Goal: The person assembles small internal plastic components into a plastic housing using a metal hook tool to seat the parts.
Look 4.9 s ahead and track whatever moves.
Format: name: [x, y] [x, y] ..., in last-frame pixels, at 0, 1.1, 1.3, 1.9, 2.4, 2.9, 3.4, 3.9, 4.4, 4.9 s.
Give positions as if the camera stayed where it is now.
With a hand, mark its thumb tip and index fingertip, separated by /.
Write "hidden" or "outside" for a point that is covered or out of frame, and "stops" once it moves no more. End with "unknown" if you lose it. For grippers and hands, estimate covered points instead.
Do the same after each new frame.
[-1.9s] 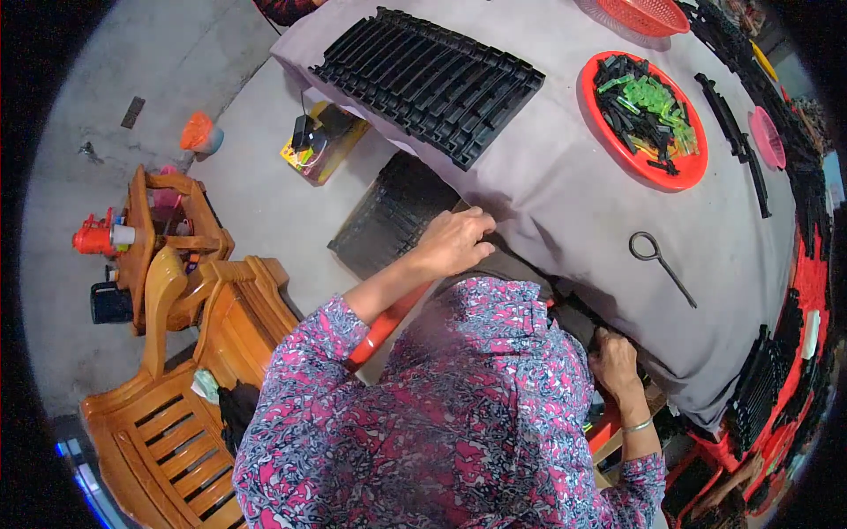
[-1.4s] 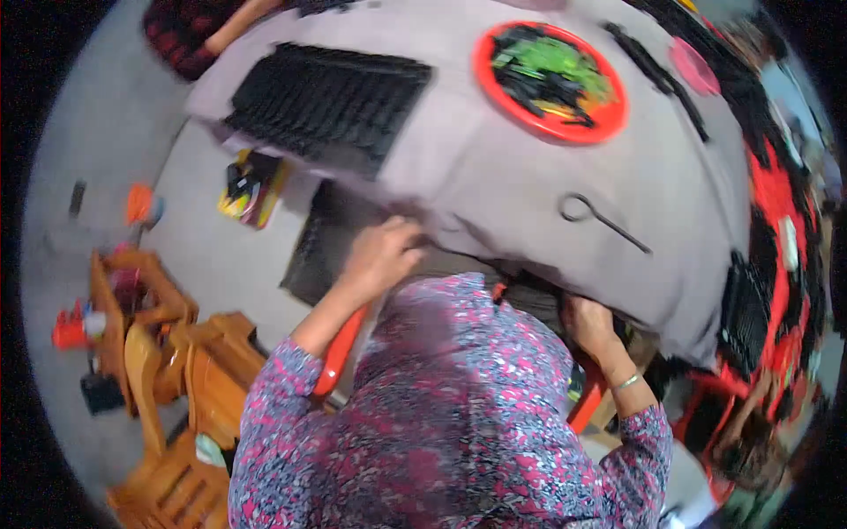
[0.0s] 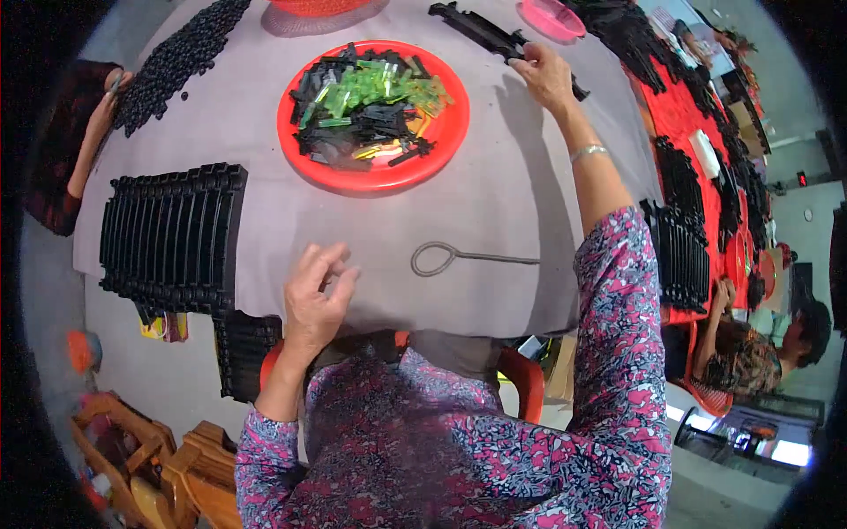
long black plastic housing: [492, 38] [453, 200] [414, 280] [416, 296] [418, 287] [415, 286] [415, 284] [416, 286] [411, 285] [405, 291]
metal hook tool with ring handle: [476, 257] [476, 257] [476, 257] [476, 256] [533, 230] stops
small translucent green plastic insert: hidden hidden hidden hidden hidden hidden hidden [441, 86] [458, 142] [429, 278]
left hand: [351, 270]/[344, 248] [353, 278]/[306, 237] [387, 288]/[362, 230] [389, 304]/[387, 277] [407, 294]/[416, 267] [409, 291]/[415, 270] [410, 291]/[419, 268] [412, 294]/[420, 268] [397, 287]/[402, 261] [402, 296]/[399, 269]
right hand: [508, 60]/[523, 52] [526, 228]/[533, 227] [495, 279]/[497, 276] [495, 260]/[501, 249] [515, 179]/[518, 172] [445, 97]/[452, 86] [441, 96]/[452, 82] [443, 83]/[449, 75] [463, 154]/[465, 145] [448, 276]/[437, 262]

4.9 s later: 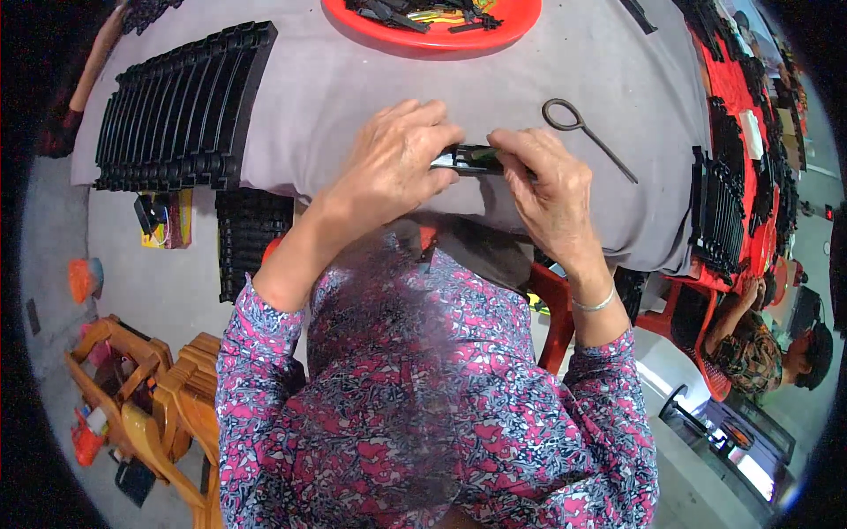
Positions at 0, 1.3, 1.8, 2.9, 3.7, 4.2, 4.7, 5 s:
long black plastic housing: [461, 159] [472, 159] [475, 160] [461, 162] [486, 165] [489, 163] [475, 163] [475, 163]
small translucent green plastic insert: [484, 155] [475, 153] [473, 153] [456, 160] [473, 160] stops
small flat black plastic insert: hidden hidden hidden hidden hidden outside [429, 3] [415, 11]
left hand: [447, 175]/[449, 142] [456, 150]/[458, 135] [452, 149]/[459, 132] [442, 178]/[452, 150] [437, 183]/[440, 153] [434, 181]/[440, 146] [395, 60]/[384, 24] [400, 15]/[406, 7]
right hand: [505, 157]/[497, 137] [498, 177]/[496, 160] [488, 179]/[487, 162] [475, 168]/[477, 157] [447, 8]/[455, 2] [465, 4]/[464, 0] [433, 8]/outside [423, 9]/[424, 7]

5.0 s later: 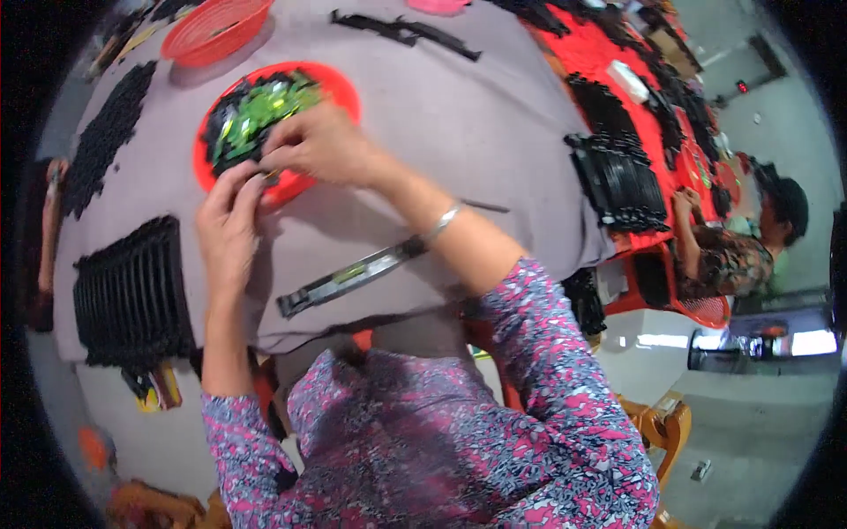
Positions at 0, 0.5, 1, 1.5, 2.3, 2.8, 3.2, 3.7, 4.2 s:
long black plastic housing: [352, 276] [352, 276] [352, 276] [354, 276] [359, 282] [358, 281] [358, 278] [366, 272] [373, 266]
small flat black plastic insert: [262, 169] [266, 193] [338, 220] [379, 262] [363, 276] [362, 275] [361, 273] [368, 269] [374, 263]
left hand: [253, 179]/[256, 168] [268, 200]/[269, 189] [316, 240]/[320, 221] [336, 280]/[341, 265] [333, 289]/[344, 268] [333, 292]/[346, 271] [339, 287]/[347, 268] [352, 276]/[349, 270] [355, 273]/[352, 267]
right hand: [266, 167]/[268, 161] [294, 131]/[305, 129] [344, 207]/[343, 214] [393, 258]/[393, 257] [381, 261]/[384, 258] [382, 256]/[390, 250] [378, 255]/[383, 245] [385, 257]/[385, 243] [392, 249]/[393, 237]

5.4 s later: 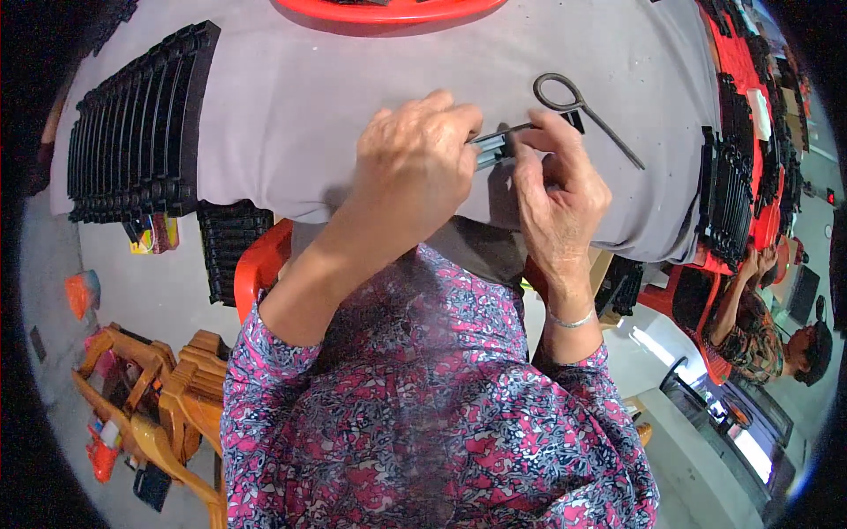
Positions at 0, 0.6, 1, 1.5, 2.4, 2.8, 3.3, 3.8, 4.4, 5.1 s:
metal hook tool with ring handle: [593, 116] [593, 116] [591, 110] [589, 102] [618, 136] [594, 146] [591, 130] [596, 130] [586, 126] [610, 123]
left hand: [465, 145]/[464, 132] [469, 143]/[468, 134] [478, 141]/[463, 133] [483, 137]/[484, 126] [492, 142]/[492, 126] [493, 142]/[493, 125] [490, 140]/[493, 128] [487, 139]/[492, 128] [481, 135]/[487, 127] [442, 189]/[449, 135]
right hand: [522, 148]/[530, 119] [518, 154]/[517, 124] [574, 94]/[592, 78] [568, 97]/[575, 92] [696, 78]/[645, 122] [641, 86]/[593, 125] [624, 81]/[591, 135] [639, 79]/[597, 135] [616, 72]/[568, 133] [668, 92]/[623, 131]

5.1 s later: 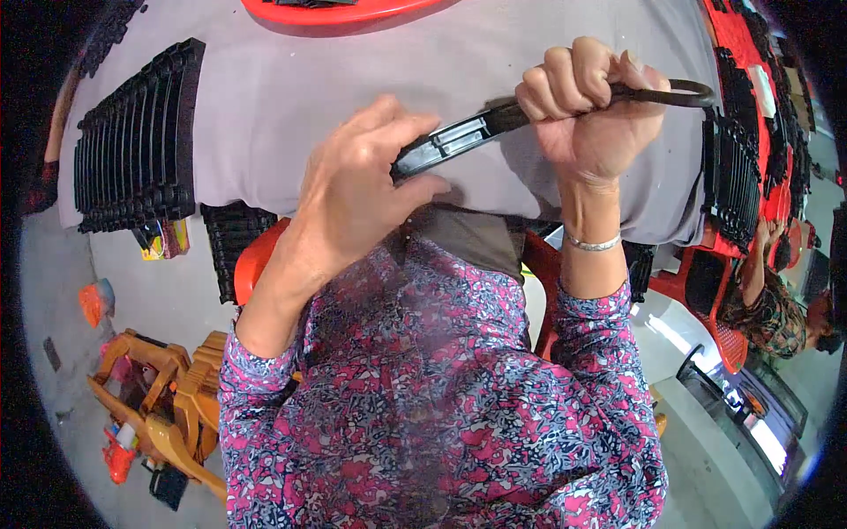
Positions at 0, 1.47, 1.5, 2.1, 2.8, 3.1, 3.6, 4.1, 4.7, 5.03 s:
long black plastic housing: [461, 138] [471, 133] [471, 134] [480, 129] [435, 140] [427, 120] [433, 141] stops
metal hook tool with ring handle: [589, 95] [586, 91] [585, 92] [638, 87] [477, 198] [450, 210] [590, 97] [553, 85] [548, 83] [537, 85]
left hand: [426, 177]/[428, 123] [449, 176]/[492, 149] [449, 176]/[493, 149] [439, 164]/[472, 141] [400, 88]/[446, 55] [432, 141]/[417, 74] [418, 177]/[420, 125] [412, 176]/[427, 148] stops
right hand: [646, 57]/[605, 103] [635, 53]/[599, 99] [635, 53]/[598, 100] [686, 46]/[651, 93] [472, 183]/[457, 183] [448, 191]/[449, 235] [674, 55]/[631, 114] [603, 28]/[583, 88] [592, 26]/[574, 88] [580, 28]/[568, 89]

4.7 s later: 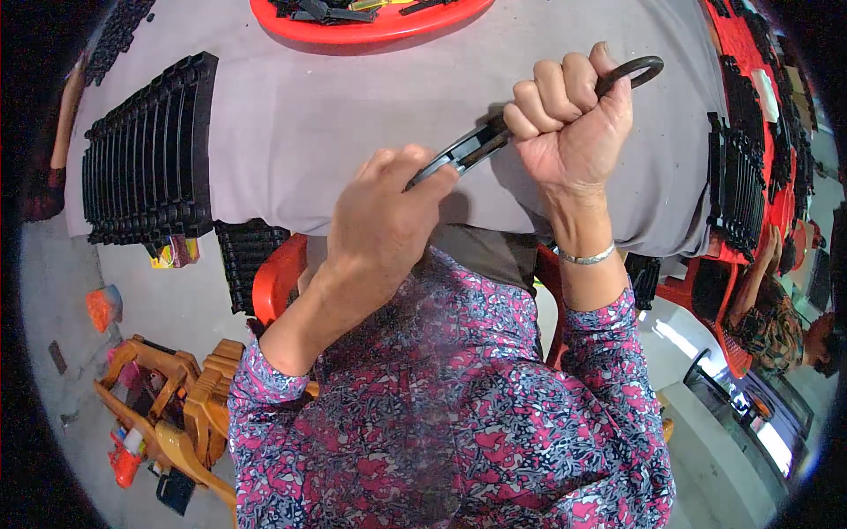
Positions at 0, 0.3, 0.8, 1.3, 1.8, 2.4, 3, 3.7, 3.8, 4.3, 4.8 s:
long black plastic housing: [453, 160] [454, 160] [453, 161] [453, 161] [454, 161] [444, 160] [418, 177] [215, 133] [216, 130] [207, 144] [207, 144]
metal hook tool with ring handle: [562, 104] [552, 106] [560, 108] [561, 111] [557, 109] [552, 101] [581, 97] [563, 100] [565, 99] [571, 106] [595, 106]
left hand: [429, 195]/[447, 169] [429, 198]/[447, 172] [426, 200]/[451, 175] [428, 200]/[448, 172] [427, 199]/[451, 174] [423, 189]/[441, 165] [417, 196]/[410, 191] [233, 143]/[223, 146] [235, 143]/[223, 142] [319, 150]/[297, 129] [345, 173]/[341, 164]
right hand: [605, 47]/[588, 110] [594, 50]/[581, 111] [603, 52]/[588, 111] [606, 53]/[593, 114] [600, 52]/[586, 116] [588, 53]/[574, 103] [605, 45]/[589, 60] [572, 50]/[558, 69] [574, 51]/[559, 69] [585, 57]/[561, 72] [590, 62]/[603, 70]

